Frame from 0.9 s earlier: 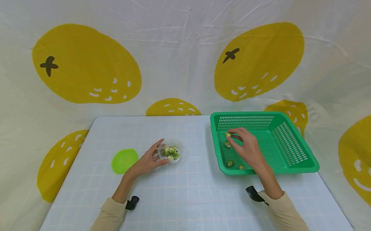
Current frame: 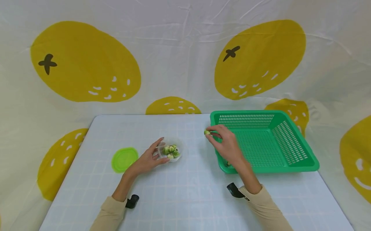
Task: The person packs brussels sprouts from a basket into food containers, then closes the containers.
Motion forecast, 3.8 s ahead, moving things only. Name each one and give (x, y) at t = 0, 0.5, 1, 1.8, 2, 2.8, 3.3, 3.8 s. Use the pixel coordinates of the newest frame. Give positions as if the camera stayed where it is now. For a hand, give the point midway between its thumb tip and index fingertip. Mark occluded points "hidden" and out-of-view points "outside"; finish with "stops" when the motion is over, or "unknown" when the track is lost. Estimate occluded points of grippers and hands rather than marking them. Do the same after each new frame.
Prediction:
small green brussels sprout: (207, 133) (194, 135) (185, 137) (176, 145) (176, 146) (174, 148) hidden hidden
right hand: (206, 134) (193, 137) (182, 140) (174, 146) (173, 147) stops

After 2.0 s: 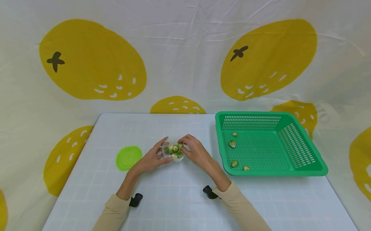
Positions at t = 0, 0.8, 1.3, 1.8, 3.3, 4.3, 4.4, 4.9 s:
right hand: (177, 147) (177, 148) (177, 149) (177, 149) (192, 146) (223, 140) (225, 141) (230, 149)

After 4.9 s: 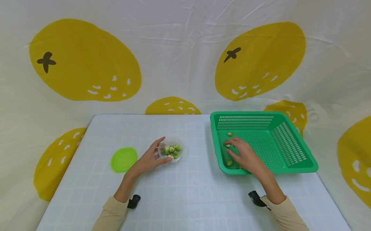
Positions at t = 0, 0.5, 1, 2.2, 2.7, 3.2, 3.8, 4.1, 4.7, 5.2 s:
green brussels sprout: (230, 163) (230, 163) (229, 163) (229, 152) (226, 144) (219, 138) (203, 137) (195, 139) (182, 142) (175, 147)
right hand: (225, 149) (226, 158) (225, 166) (228, 154) (225, 146) (218, 141) (201, 141) (193, 142) (180, 144) (173, 149)

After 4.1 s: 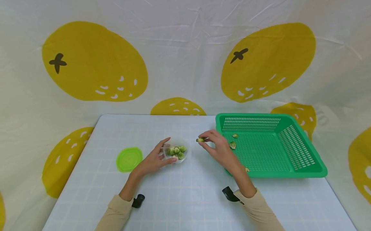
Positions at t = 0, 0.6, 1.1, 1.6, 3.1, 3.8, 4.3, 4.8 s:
green brussels sprout: (200, 140) (187, 143) (179, 148) (176, 151) hidden hidden hidden hidden
right hand: (198, 143) (185, 145) (178, 149) (174, 152) (174, 155) (183, 155) (195, 149) (214, 143)

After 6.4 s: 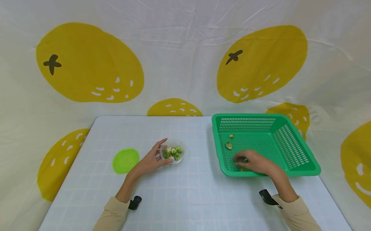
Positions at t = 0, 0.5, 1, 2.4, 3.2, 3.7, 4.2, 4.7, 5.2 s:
small pale brussels sprout: (243, 169) (242, 168) (242, 166) (229, 146) (216, 142) (203, 144) (191, 144) (180, 149) (175, 153)
right hand: (235, 166) (240, 171) (241, 170) (227, 148) (215, 143) (201, 145) (188, 146) (178, 150) (172, 154)

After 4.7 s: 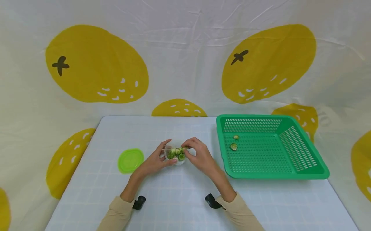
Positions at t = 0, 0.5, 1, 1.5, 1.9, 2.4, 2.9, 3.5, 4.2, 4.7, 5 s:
small pale brussels sprout: (184, 150) (179, 154) (177, 156) (177, 156) (177, 156) hidden hidden hidden hidden hidden hidden
right hand: (181, 150) (176, 155) (174, 158) (174, 158) (174, 158) (175, 157) (181, 154) (192, 146) (213, 135) (225, 133) (228, 136)

